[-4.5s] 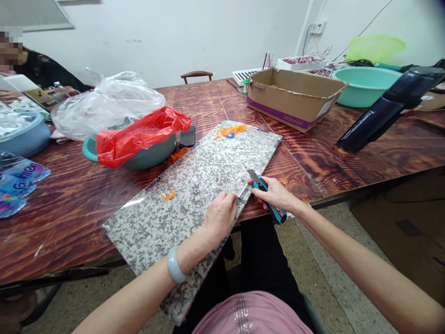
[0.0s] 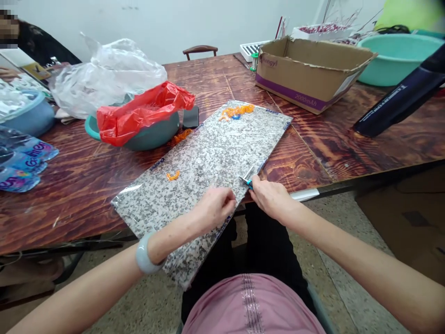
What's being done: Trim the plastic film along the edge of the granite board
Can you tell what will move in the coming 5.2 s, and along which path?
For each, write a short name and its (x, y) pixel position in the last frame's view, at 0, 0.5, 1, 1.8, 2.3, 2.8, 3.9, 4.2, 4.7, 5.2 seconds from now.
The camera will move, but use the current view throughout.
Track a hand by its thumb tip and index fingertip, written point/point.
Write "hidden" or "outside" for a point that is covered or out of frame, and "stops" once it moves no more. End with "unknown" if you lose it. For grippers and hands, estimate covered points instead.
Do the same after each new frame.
blue and black utility knife: (256, 188) (282, 197) (285, 185) (269, 159) (273, 164) (271, 174) stops
left hand: (232, 200)/(233, 206) (234, 188)/(234, 191) (239, 183)/(239, 187) (238, 187)/(238, 189) (237, 186)/(237, 190) (239, 187)/(239, 190) (234, 190)/(239, 188) stops
right hand: (253, 191)/(256, 187) (269, 191)/(274, 193) (271, 177)/(276, 181) (262, 161)/(265, 160) (264, 163)/(268, 165) (258, 171)/(254, 167) stops

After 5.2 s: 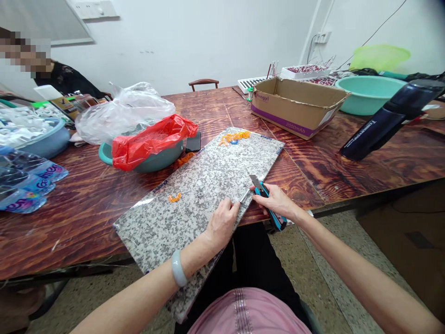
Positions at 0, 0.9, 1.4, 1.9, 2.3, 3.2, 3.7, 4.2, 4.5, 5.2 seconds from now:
blue and black utility knife: (268, 200) (271, 207) (261, 215) (262, 214) (260, 212) (255, 210) (254, 209) (266, 218) (276, 224) (265, 186)
right hand: (254, 197)/(251, 191) (256, 200)/(262, 204) (251, 214)/(256, 213) (252, 213)/(256, 211) (253, 214)/(256, 210) (251, 212)/(254, 208) (252, 212)/(254, 210) (260, 220)/(263, 216) (263, 219)/(269, 219) (257, 187)/(261, 187)

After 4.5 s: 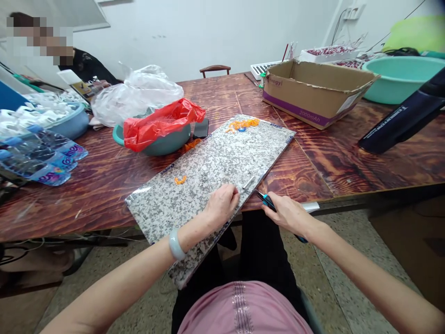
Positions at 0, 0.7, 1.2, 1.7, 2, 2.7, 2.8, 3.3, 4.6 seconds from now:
blue and black utility knife: (277, 212) (270, 174) (266, 172) (276, 162) (284, 169) (274, 186) (272, 187) stops
right hand: (265, 206)/(271, 206) (261, 175)/(265, 175) (259, 175)/(264, 174) (267, 164)/(271, 164) (271, 166)/(272, 166) (261, 182)/(257, 176) (260, 182)/(257, 176) stops

